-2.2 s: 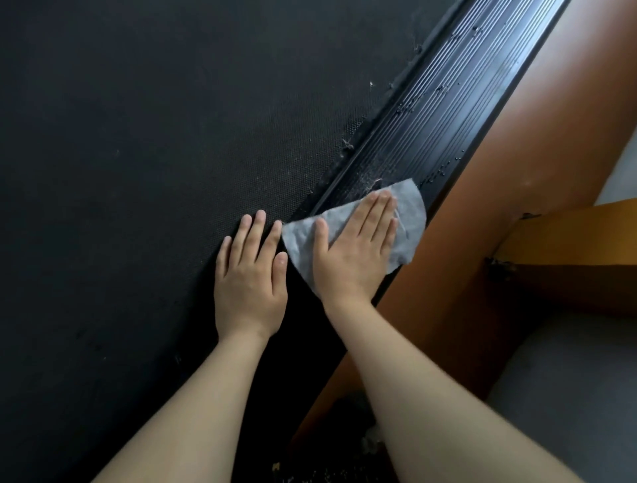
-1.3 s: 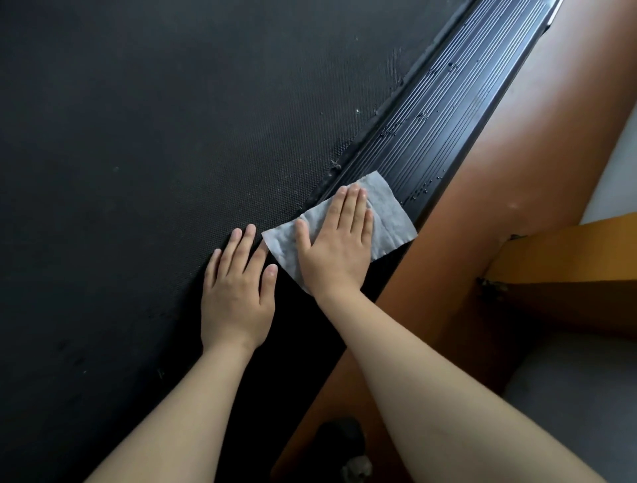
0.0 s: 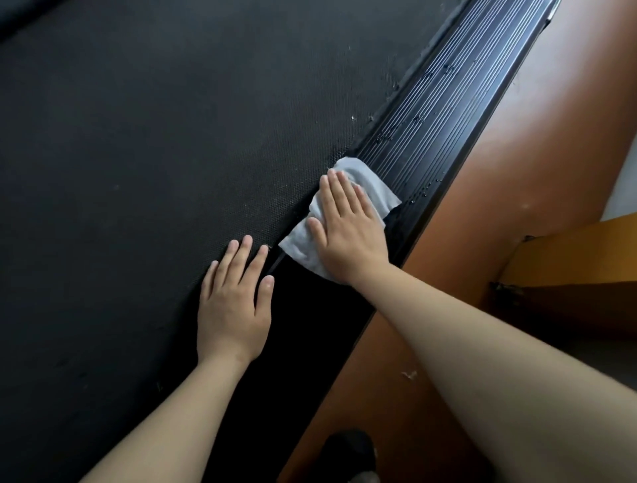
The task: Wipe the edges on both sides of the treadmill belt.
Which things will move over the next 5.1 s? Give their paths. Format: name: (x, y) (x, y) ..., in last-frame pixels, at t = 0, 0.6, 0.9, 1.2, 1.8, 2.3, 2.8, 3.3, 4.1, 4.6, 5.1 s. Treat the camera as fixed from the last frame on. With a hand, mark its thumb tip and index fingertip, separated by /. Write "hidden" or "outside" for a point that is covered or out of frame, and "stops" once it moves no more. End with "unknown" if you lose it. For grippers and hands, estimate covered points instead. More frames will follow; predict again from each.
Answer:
white wet wipe: (338, 215) (373, 231) (343, 276) (361, 260) (344, 271) (342, 247) (348, 239) (368, 209) (378, 191) (382, 211) (388, 215)
left hand: (266, 275)/(263, 244) (268, 274)/(262, 244) (268, 276)/(262, 244) (269, 275)/(262, 244) (269, 273)/(261, 245) (276, 275)/(260, 247) (277, 275)/(263, 246) (302, 214)/(284, 211) (308, 199)/(291, 197) stops
right hand: (311, 214)/(328, 175) (353, 220)/(378, 186) (340, 260)/(388, 241) (372, 237)/(421, 229) (339, 252)/(395, 237) (308, 233)/(366, 205) (316, 226)/(365, 194) (341, 193)/(384, 165) (347, 179)/(394, 152) (376, 195)/(424, 183) (388, 198)/(435, 186)

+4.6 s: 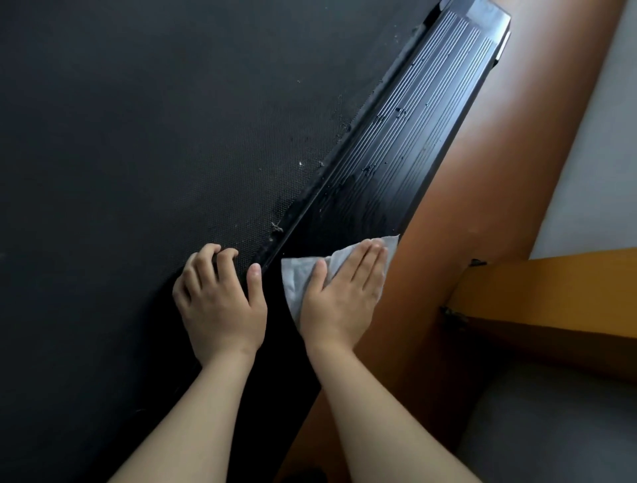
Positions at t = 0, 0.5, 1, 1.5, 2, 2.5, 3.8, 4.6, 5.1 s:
white wet wipe: (330, 274) (337, 276) (337, 277) (358, 240) (345, 229) (351, 220) (358, 182) (374, 141) (375, 222)
left hand: (251, 267)/(230, 256) (253, 268)/(230, 257) (255, 269)/(231, 258) (254, 268)/(231, 260) (255, 267)/(232, 259) (256, 266)/(230, 259) (308, 204)/(284, 193) (311, 199)/(289, 176) (317, 199)/(291, 173)
right hand: (323, 259)/(373, 242) (337, 259)/(385, 246) (340, 258)/(387, 246) (358, 221)/(405, 213) (321, 212)/(370, 193) (329, 207)/(365, 181) (334, 176)/(361, 145) (350, 132)/(380, 103) (344, 219)/(377, 190)

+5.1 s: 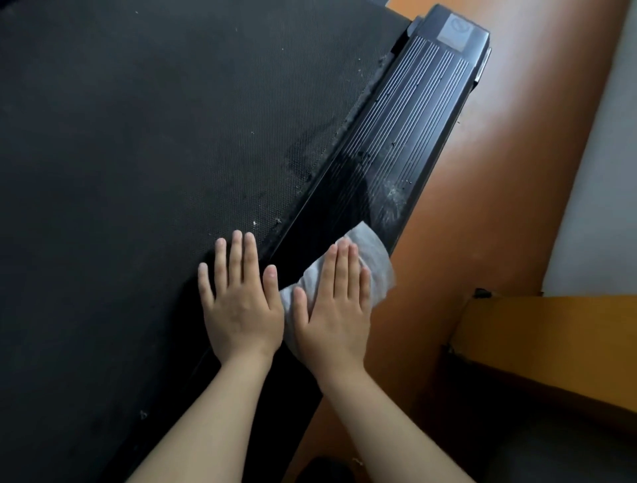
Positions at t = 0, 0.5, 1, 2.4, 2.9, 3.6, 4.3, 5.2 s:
white wet wipe: (336, 284) (380, 187) (333, 284) (342, 275) (350, 253) (384, 180) (413, 134) (394, 143)
left hand: (267, 266)/(243, 237) (268, 266)/(244, 238) (271, 266)/(242, 238) (274, 266)/(242, 237) (276, 266)/(244, 237) (327, 181)/(301, 152) (330, 185)/(302, 165) (328, 178)/(300, 157)
right hand: (301, 284)/(339, 246) (365, 177)/(404, 152) (305, 282)/(346, 250) (348, 256)/(389, 241) (360, 238)/(400, 223) (391, 162)/(432, 151) (422, 116)/(458, 110) (376, 127)/(418, 112)

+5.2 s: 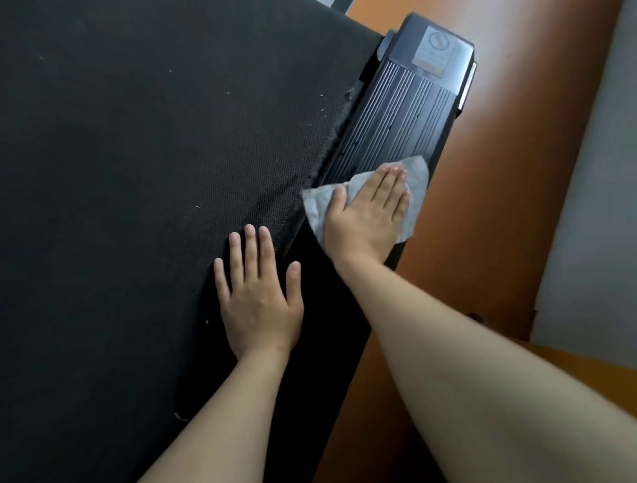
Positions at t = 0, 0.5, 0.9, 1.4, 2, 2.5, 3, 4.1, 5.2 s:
white wet wipe: (366, 201) (347, 222) (368, 173) (354, 248) (377, 189) (397, 147) (391, 170) (411, 89) (429, 100)
left hand: (289, 262)/(257, 231) (289, 259)/(258, 230) (289, 260)/(259, 233) (289, 263)/(258, 234) (296, 218)/(256, 193) (332, 163)/(304, 148) (328, 151)/(301, 141) (328, 161)/(301, 152) (331, 161)/(301, 152)
right hand: (344, 185)/(392, 164) (300, 222)/(363, 178) (335, 154)/(384, 134) (352, 228)/(405, 215) (374, 167)/(429, 156) (396, 123)/(448, 115) (346, 165)/(405, 143) (387, 69)/(426, 53) (433, 81)/(467, 67)

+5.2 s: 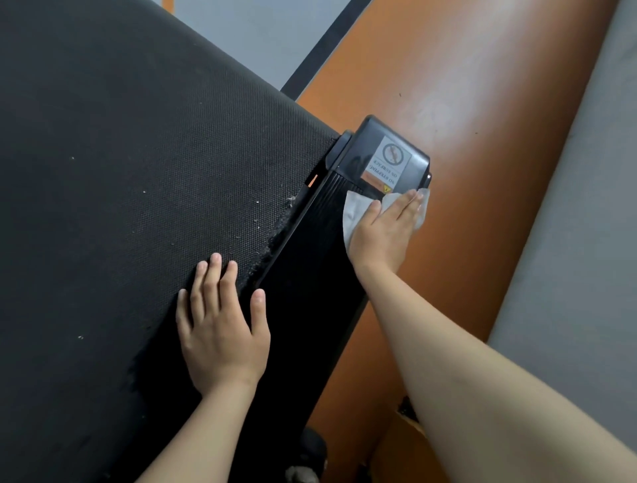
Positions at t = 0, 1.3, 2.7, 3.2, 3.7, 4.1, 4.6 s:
white wet wipe: (376, 215) (325, 304) (344, 309) (492, 283) outside hidden hidden
left hand: (254, 291)/(226, 265) (256, 298)/(235, 269) (295, 325)/(270, 278) (470, 326)/(491, 315) outside unknown
right hand: (381, 200)/(418, 189) (301, 297)/(354, 264) (316, 313)/(319, 272) (503, 304)/(479, 260) outside unknown

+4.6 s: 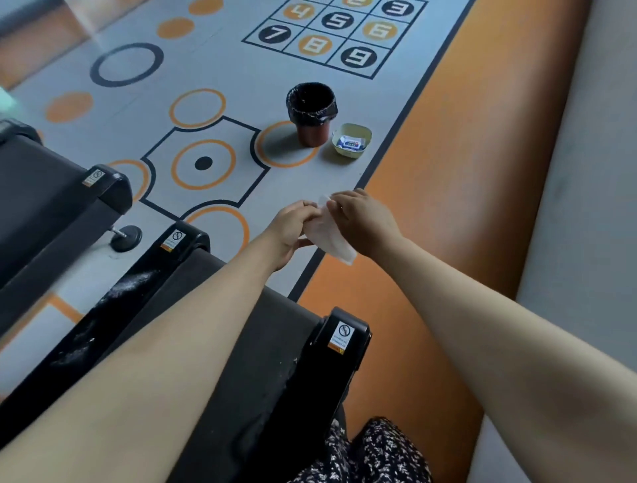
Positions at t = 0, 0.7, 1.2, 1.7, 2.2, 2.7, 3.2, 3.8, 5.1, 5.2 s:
white wet wipe: (327, 231) (360, 122) (318, 107) (218, 78) (168, 107) (137, 135) (33, 162) outside outside outside
left hand: (315, 211)/(323, 213) (348, 110)/(357, 108) (299, 91)/(311, 87) (201, 47)/(201, 58) (144, 85)/(148, 96) (99, 143)/(99, 136) (7, 185)/outside outside outside outside
right hand: (332, 200)/(329, 205) (366, 91)/(351, 84) (319, 74)/(299, 72) (223, 55)/(207, 54) (158, 80)/(158, 82) (114, 119)/(115, 122) outside outside outside outside

